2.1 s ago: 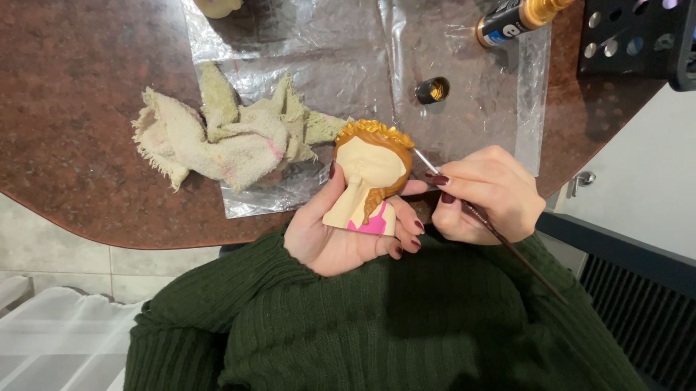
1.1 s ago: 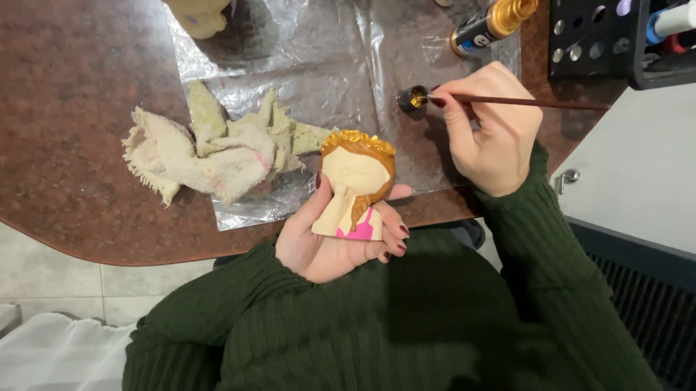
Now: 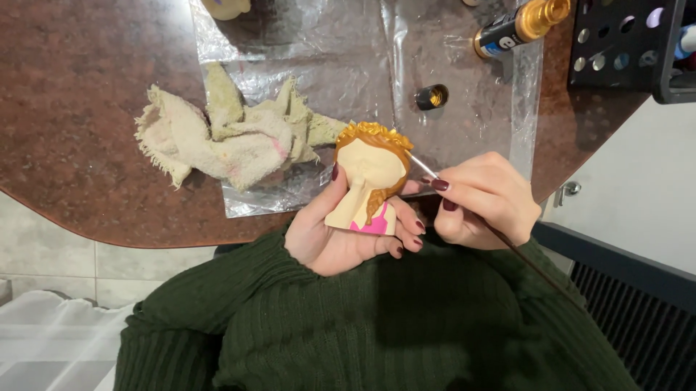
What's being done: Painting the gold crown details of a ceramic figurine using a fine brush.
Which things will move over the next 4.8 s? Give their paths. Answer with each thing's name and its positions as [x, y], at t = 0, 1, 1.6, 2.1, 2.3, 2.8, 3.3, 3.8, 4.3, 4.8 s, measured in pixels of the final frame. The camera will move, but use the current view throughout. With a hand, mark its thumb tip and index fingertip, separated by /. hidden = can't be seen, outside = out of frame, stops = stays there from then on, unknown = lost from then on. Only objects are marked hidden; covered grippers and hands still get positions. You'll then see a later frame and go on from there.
ceramic girl figurine with gold crown and pink top: [370, 177] [368, 179] [369, 179] [369, 179] [368, 179] [368, 179] [367, 179] [369, 193] [380, 227] [388, 232]
fine paintbrush with dark red handle: [495, 230] [493, 228] [499, 230] [494, 226] [501, 230] [499, 229] [502, 229] [545, 218] [559, 217] [557, 216]
left hand: [338, 163]/[415, 189] [336, 166]/[411, 192] [338, 166]/[415, 188] [336, 165]/[415, 188] [337, 165]/[416, 187] [335, 165]/[416, 187] [335, 167]/[415, 187] [340, 196]/[416, 192] [369, 275]/[415, 220] [393, 273]/[387, 190]
right hand: [444, 186]/[445, 183] [440, 184]/[442, 180] [447, 185]/[449, 181] [444, 184]/[444, 181] [445, 184]/[445, 180] [446, 185]/[448, 181] [446, 185]/[446, 180] [495, 175]/[501, 168] [523, 171]/[530, 157] [515, 167]/[523, 155]

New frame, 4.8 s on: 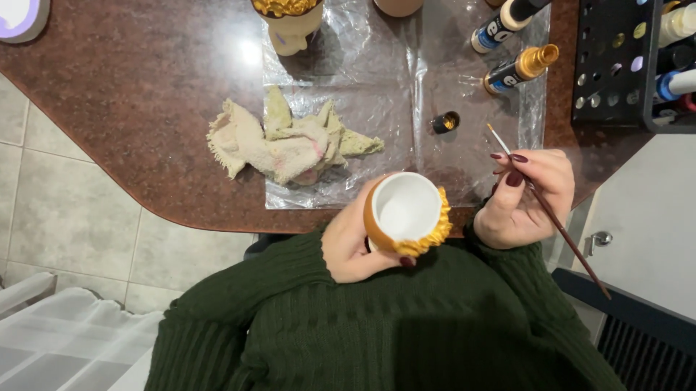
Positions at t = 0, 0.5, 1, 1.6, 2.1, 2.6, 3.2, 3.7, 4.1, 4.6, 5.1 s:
ceramic girl figurine with gold crown and pink top: [406, 217] [393, 203] [389, 193] [384, 143] [382, 154] [386, 157] [389, 169] [391, 172] [391, 174] [393, 176] [393, 180]
fine paintbrush with dark red handle: [548, 211] [541, 200] [544, 198] [557, 177] [564, 170] [566, 126] [516, 108] [516, 115] [569, 133] [542, 195] [539, 185]
left hand: [408, 254]/[407, 181] [387, 199]/[366, 163] [394, 211]/[371, 146] [370, 161]/[391, 132] [364, 164]/[398, 140] [366, 164]/[405, 153] [371, 168]/[407, 163] [371, 174]/[408, 165] [370, 173]/[407, 166] [374, 178]/[405, 170] [375, 182]/[401, 172]
right hand: [513, 170]/[519, 161] [507, 162]/[514, 153] [510, 158]/[519, 149] [517, 138]/[521, 128] [512, 131]/[513, 124] [536, 112]/[536, 104] [469, 113]/[470, 111] [465, 116]/[467, 116] [524, 116]/[538, 118] [467, 167]/[502, 172] [464, 160]/[495, 165]

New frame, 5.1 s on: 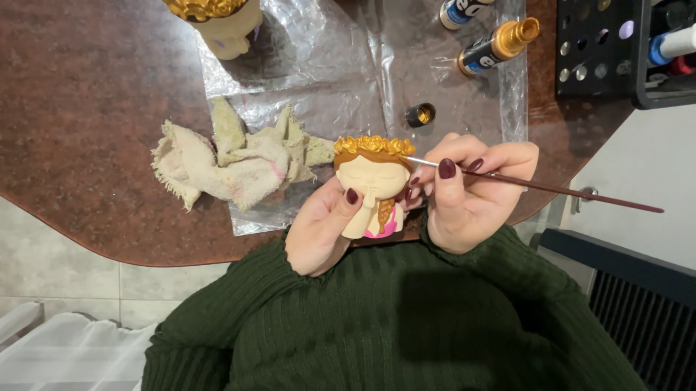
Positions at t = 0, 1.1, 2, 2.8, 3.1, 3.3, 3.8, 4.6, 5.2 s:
ceramic girl figurine with gold crown and pink top: [373, 185] [372, 185] [372, 185] [375, 186] [378, 193] [378, 194] [380, 195] [394, 177] [368, 146]
fine paintbrush with dark red handle: [531, 185] [531, 180] [533, 181] [549, 181] [572, 101] [569, 76] [569, 86] [661, 117] [559, 87]
left hand: [352, 192]/[382, 171] [353, 193]/[381, 169] [352, 193]/[380, 170] [355, 194]/[387, 171] [357, 202]/[397, 177] [357, 202]/[396, 178] [358, 203]/[398, 180] [388, 216]/[376, 145] [371, 180]/[354, 123]
right hand: [445, 162]/[480, 164] [441, 158]/[474, 162] [443, 159]/[476, 162] [469, 149]/[505, 151] [492, 124]/[539, 102] [452, 131]/[496, 106] [446, 138]/[487, 116] [573, 95]/[617, 92] [503, 90]/[495, 92]

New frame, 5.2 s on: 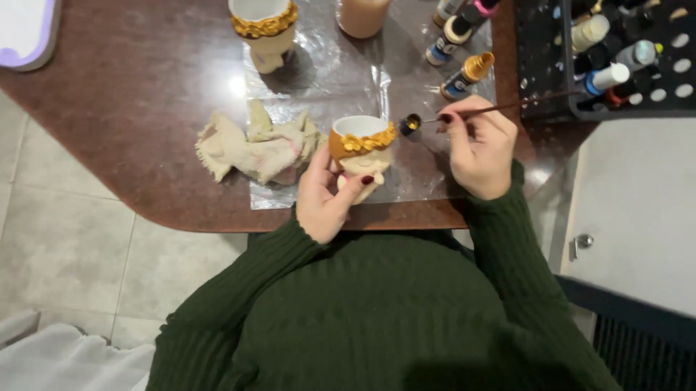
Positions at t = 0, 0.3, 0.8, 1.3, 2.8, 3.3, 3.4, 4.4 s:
fine paintbrush with dark red handle: [492, 108] [463, 106] [462, 106] [541, 157] [491, 194] [489, 193] [483, 193] [485, 201]
left hand: [364, 180]/[352, 139] [361, 181]/[343, 139] [369, 186]/[337, 134] [374, 188]/[331, 139] stops
right hand: [456, 111]/[450, 113] [420, 115]/[417, 115] [420, 114]/[419, 113] [488, 133]/[489, 130] [431, 177]/[432, 164] [421, 182]/[420, 164] [417, 180]/[418, 162] [422, 185]/[423, 168]

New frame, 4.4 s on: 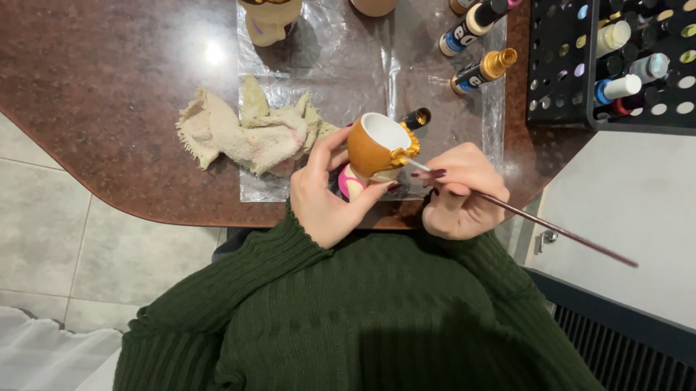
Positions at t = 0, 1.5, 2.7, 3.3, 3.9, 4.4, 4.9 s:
ceramic girl figurine with gold crown and pink top: [378, 153] [361, 146] [371, 182] [366, 190] stops
fine paintbrush with dark red handle: [519, 212] [507, 85] [569, 108] [521, 266] stops
left hand: [389, 185]/[350, 128] [359, 166]/[363, 135] [374, 187]/[340, 157] [356, 174]/[329, 169] [362, 177]/[330, 168] stops
right hand: [453, 189]/[451, 169] [457, 93]/[459, 93] [540, 107]/[525, 112] [467, 260]/[479, 238] [459, 258]/[458, 233] [450, 255]/[447, 228] [453, 255]/[452, 229]

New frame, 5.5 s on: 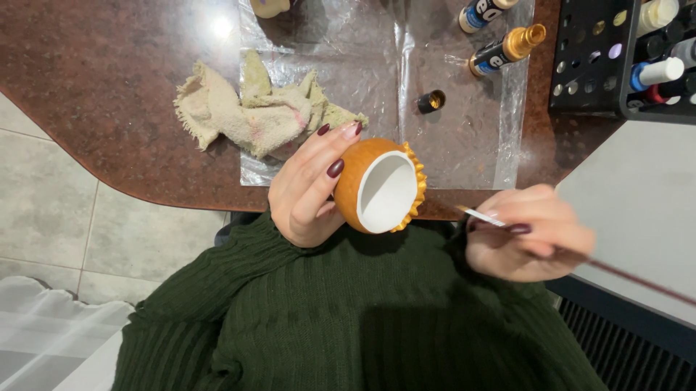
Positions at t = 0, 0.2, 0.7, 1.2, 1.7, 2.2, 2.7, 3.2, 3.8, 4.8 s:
ceramic girl figurine with gold crown and pink top: [375, 186] [375, 185] [379, 164] stops
fine paintbrush with dark red handle: [576, 255] [589, 232] [541, 120] [519, 108] [557, 126] [540, 164] stops
left hand: [375, 175]/[334, 162] [372, 172]/[332, 162] [365, 182]/[348, 141] [366, 187]/[360, 138] stops
right hand: [519, 252]/[523, 223] [570, 234]/[559, 206] [477, 107]/[480, 109] [446, 102]/[450, 99] [513, 117]/[515, 120] [460, 177]/[499, 166] [450, 177]/[488, 166] stops

